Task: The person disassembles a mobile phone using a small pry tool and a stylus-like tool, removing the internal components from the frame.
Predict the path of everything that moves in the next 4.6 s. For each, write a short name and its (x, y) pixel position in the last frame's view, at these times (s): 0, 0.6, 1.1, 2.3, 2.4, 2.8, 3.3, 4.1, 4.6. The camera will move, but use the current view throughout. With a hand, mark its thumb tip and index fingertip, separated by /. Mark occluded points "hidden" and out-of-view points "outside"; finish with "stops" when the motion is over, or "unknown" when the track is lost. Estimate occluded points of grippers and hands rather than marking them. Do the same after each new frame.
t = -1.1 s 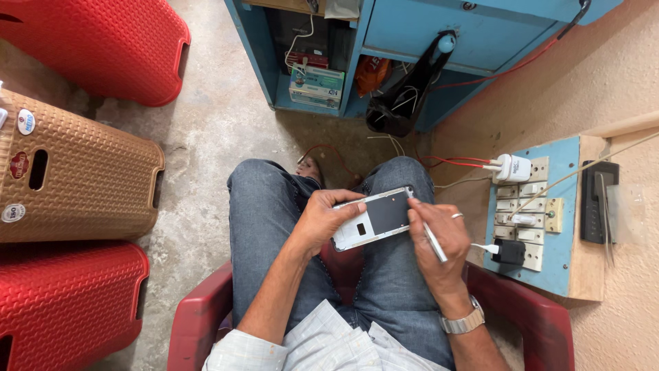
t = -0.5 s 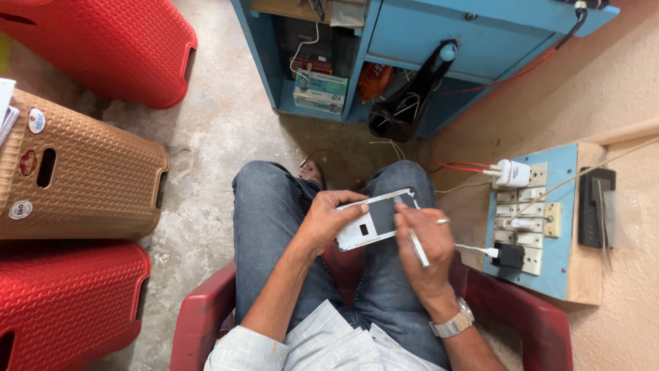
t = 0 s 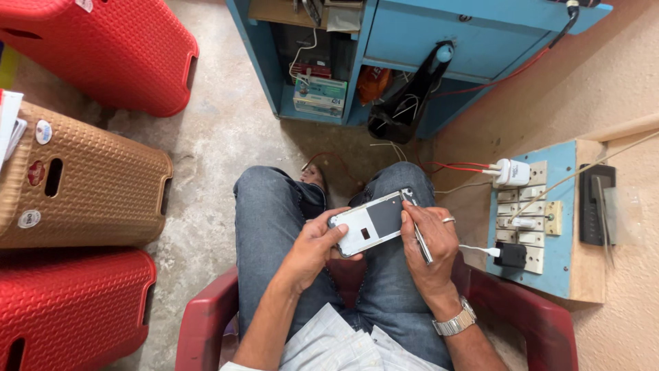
silver pen-like metal tool: (420, 239) (385, 255) (396, 247) (411, 243) (432, 234) (441, 236) (437, 234) (426, 236) (411, 239)
right hand: (404, 213)/(405, 202) (361, 232)/(360, 221) (376, 225)/(375, 213) (396, 219)/(396, 210) (410, 212)/(407, 206) (423, 207)/(424, 197) (418, 209)/(420, 198) (405, 212)/(405, 205) (392, 217)/(390, 211)

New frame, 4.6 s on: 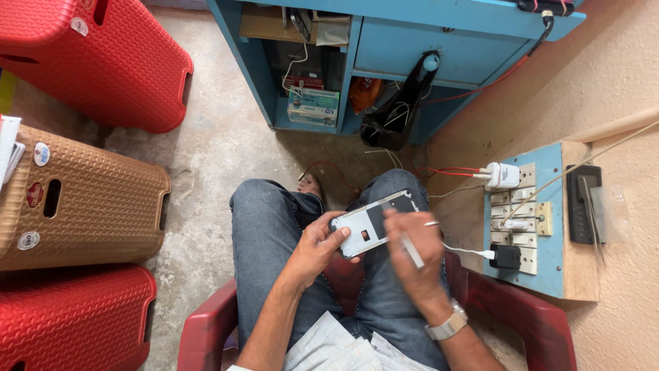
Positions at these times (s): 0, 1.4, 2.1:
silver and black phone frame: (372, 224) (429, 216) (402, 219)
silver pen-like metal tool: (409, 246) (490, 238) (471, 219)
left hand: (350, 230)/(353, 218) (410, 181)/(406, 183) (356, 185)/(354, 173)
right hand: (389, 224)/(387, 219) (442, 206)/(443, 187) (420, 203)/(409, 181)

